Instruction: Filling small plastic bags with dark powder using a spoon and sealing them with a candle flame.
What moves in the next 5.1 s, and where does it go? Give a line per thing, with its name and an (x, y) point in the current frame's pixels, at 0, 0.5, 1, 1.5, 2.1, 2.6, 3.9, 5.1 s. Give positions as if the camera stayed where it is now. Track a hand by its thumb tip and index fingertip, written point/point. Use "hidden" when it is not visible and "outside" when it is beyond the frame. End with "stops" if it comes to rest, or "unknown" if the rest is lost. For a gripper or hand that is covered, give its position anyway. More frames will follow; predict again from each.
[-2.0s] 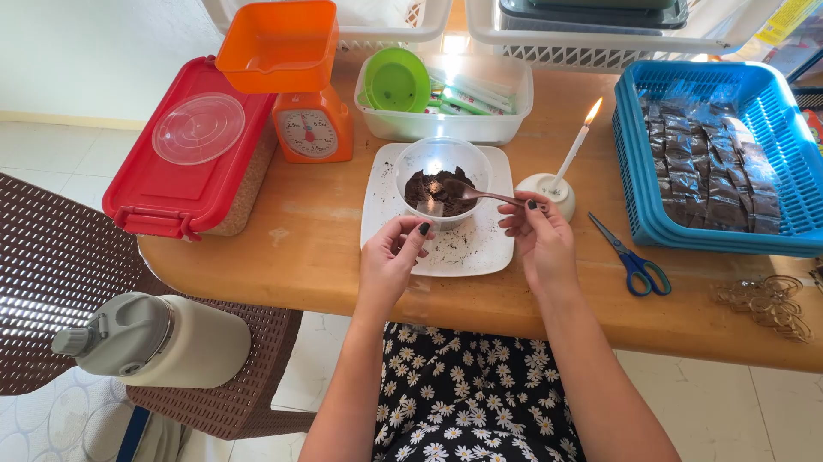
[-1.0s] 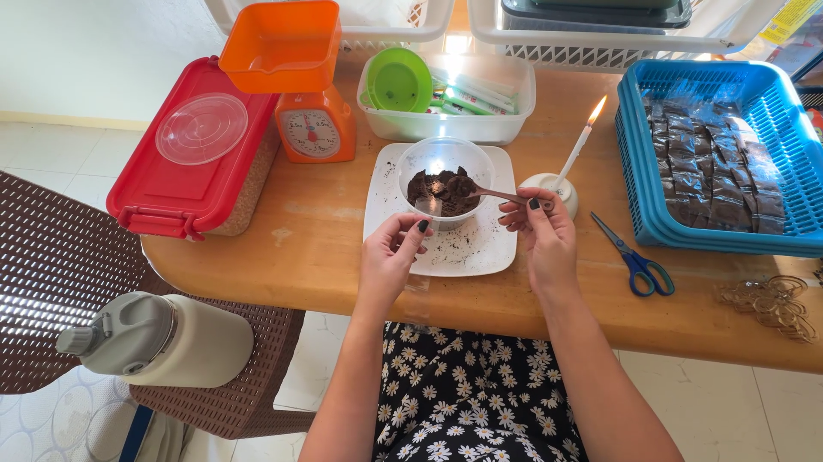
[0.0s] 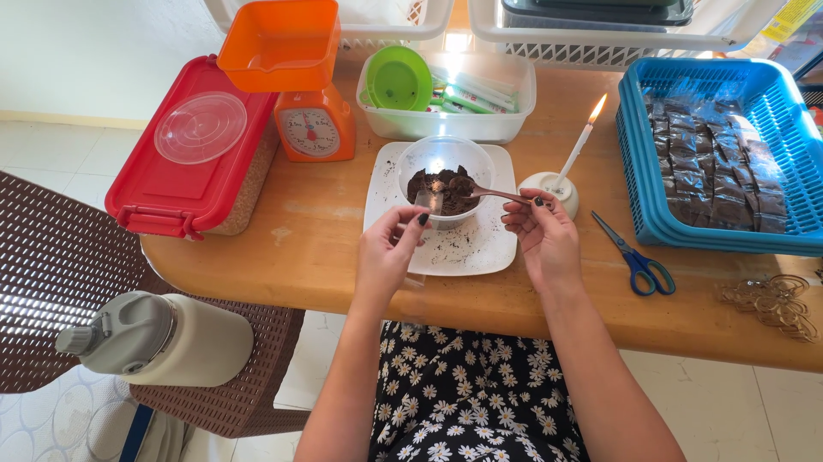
small brown spoon: (491, 193) (484, 159) (469, 143) (465, 144) (462, 143) (456, 137) hidden (464, 202)
small clear plastic bag: (422, 228) (427, 194) (419, 187) (419, 187) (420, 187) (420, 192) (455, 198) (532, 224)
left hand: (423, 217)/(429, 214) (418, 200)/(425, 195) (409, 191)/(417, 189) (409, 183)/(417, 182) (411, 178)/(418, 179) (420, 176)/(428, 172) (447, 181)/(452, 172) (520, 241)/(525, 236)
right hand: (537, 199)/(525, 192) (539, 155)/(524, 150) (524, 124)/(506, 124) (517, 123)/(500, 125) (509, 115)/(491, 119) (477, 107)/(463, 110) (482, 210)/(467, 188) (549, 194)/(545, 194)

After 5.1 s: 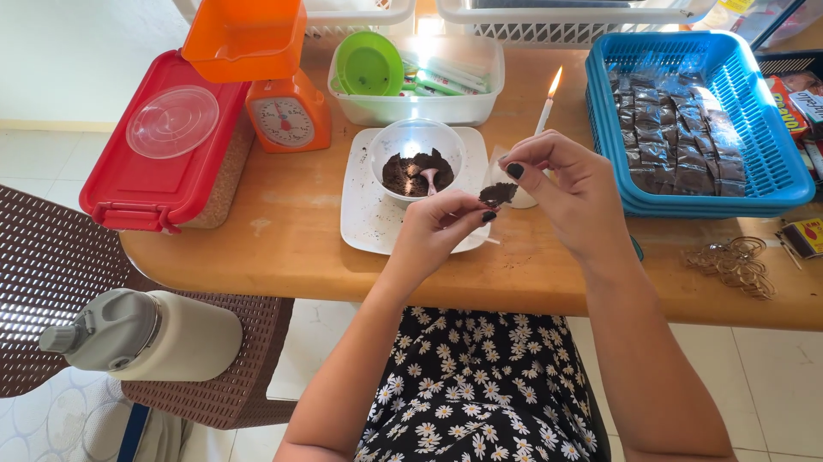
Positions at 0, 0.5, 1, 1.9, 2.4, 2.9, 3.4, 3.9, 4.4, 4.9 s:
small clear plastic bag: (496, 195) (511, 199) (512, 202) (528, 198) (529, 196) (526, 210) (516, 211) (512, 218) (512, 212) (508, 203)
left hand: (488, 214)/(493, 209) (503, 226)/(505, 224) (507, 243)/(506, 226) (514, 257)/(520, 251) (509, 252)/(533, 240) (510, 259)/(517, 242) (508, 270)/(501, 208) (503, 209)/(517, 199) (509, 214)/(512, 200) (518, 242)/(515, 210)
right hand: (508, 163)/(504, 163) (521, 154)/(519, 154) (526, 154)/(521, 155) (550, 146)/(549, 145) (553, 143)/(550, 142) (528, 172)/(528, 165) (529, 178)/(535, 166) (520, 186)/(516, 168) (510, 188)/(515, 188) (506, 180)/(506, 181)

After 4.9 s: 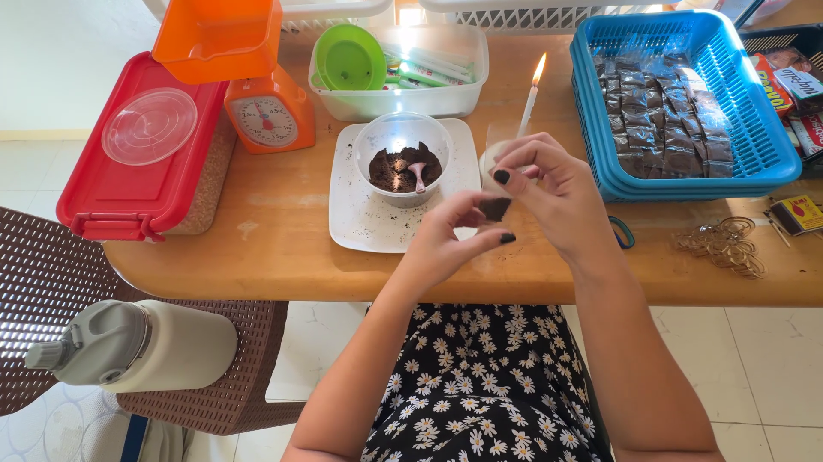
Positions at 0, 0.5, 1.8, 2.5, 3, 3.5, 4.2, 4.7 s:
small clear plastic bag: (496, 195) (504, 191) (519, 183) (518, 192) (522, 191) (518, 198) (503, 185) (502, 180)
left hand: (508, 234)/(505, 202) (487, 241)/(502, 240) (498, 260)/(497, 247) (494, 265)/(496, 256) (495, 260)/(502, 245) (497, 265)/(493, 217) (489, 207)/(499, 196) (488, 212)/(496, 202)
right hand: (494, 171)/(493, 172) (513, 155)/(507, 157) (538, 137)/(530, 136) (537, 143)/(542, 143) (535, 150)/(540, 143) (529, 149)/(527, 146) (505, 176)/(495, 170) (497, 173)/(493, 162)

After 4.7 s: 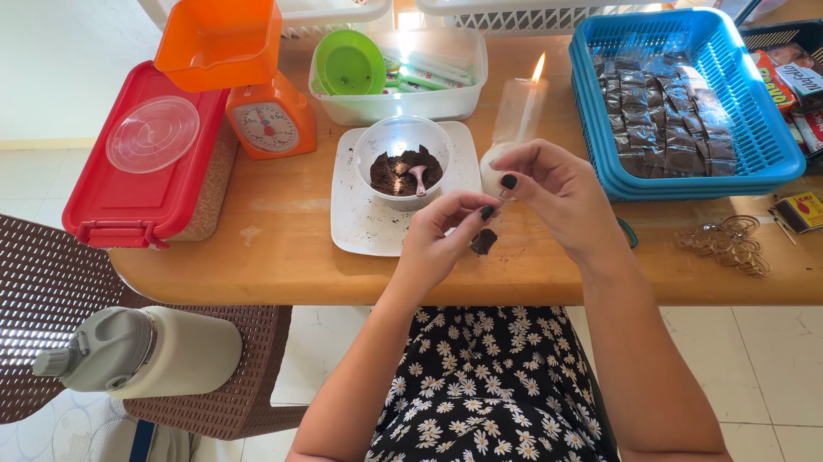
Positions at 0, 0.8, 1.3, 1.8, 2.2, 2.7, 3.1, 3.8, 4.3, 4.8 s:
small clear plastic bag: (503, 182) (483, 193) (481, 206) (480, 213) (481, 210) (476, 207) (480, 208) (482, 216) stops
left hand: (489, 214)/(497, 204) (488, 219)/(487, 212) (479, 223)/(486, 212) (472, 251)/(484, 250) (476, 256)/(475, 252) (482, 261)/(465, 204) (477, 250)/(465, 205) (473, 240)/(466, 204) (470, 233)/(467, 203) (465, 230)/(467, 206)
right hand: (497, 175)/(493, 164) (479, 204)/(476, 190) (472, 208)/(473, 202) (470, 194)/(468, 191) (473, 191)/(471, 185) (469, 196)/(470, 188) (477, 197)/(474, 191) (474, 203)/(472, 196) (473, 205)/(466, 198) (480, 199)/(472, 191)

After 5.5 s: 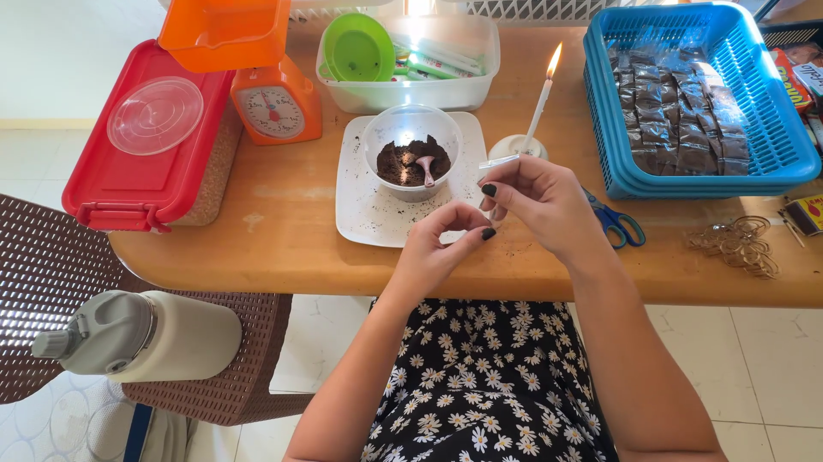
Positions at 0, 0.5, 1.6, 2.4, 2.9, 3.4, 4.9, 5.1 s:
small clear plastic bag: (490, 205) (492, 209) (502, 210) (499, 222) (501, 221) (508, 218) (511, 215) (515, 215)
left hand: (487, 228)/(487, 222) (493, 229)/(486, 226) (478, 236)/(497, 226) (488, 230)/(492, 223) (490, 224)/(490, 206) (495, 220)/(499, 215) (497, 212)/(510, 203) (498, 211)/(511, 205)
right hand: (488, 189)/(484, 182) (486, 190)/(484, 181) (511, 181)/(505, 173) (523, 178)/(499, 190) (513, 224)/(508, 212) (524, 220)/(516, 212) (526, 218)/(522, 197) (530, 218)/(526, 200)

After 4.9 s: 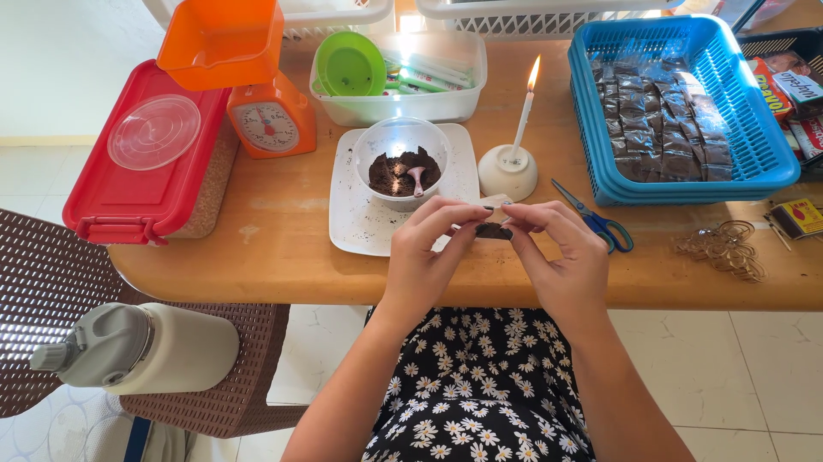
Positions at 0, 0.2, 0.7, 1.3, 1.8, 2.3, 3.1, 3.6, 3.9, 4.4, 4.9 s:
small clear plastic bag: (494, 223) (496, 223) (498, 232) (494, 238) (498, 246) (495, 248) (488, 250) (485, 252) (489, 251) (491, 262) (493, 262)
left hand: (480, 221)/(492, 212) (480, 220)/(492, 213) (479, 223)/(489, 219) (483, 229)/(488, 220) (490, 231)/(493, 217) (489, 222)/(491, 216) (486, 215)/(488, 213) (485, 218)/(487, 217) (483, 219)/(487, 217) (499, 230)/(499, 211) (491, 233)/(490, 232)
right hand: (509, 226)/(504, 206) (512, 225)/(507, 208) (517, 231)/(515, 229) (513, 220)/(509, 206) (521, 218)/(513, 215) (521, 218)/(510, 206) (503, 216)/(499, 213) (512, 219)/(506, 218) (517, 218)/(511, 216) (512, 223)/(505, 220) (513, 228)/(503, 228)

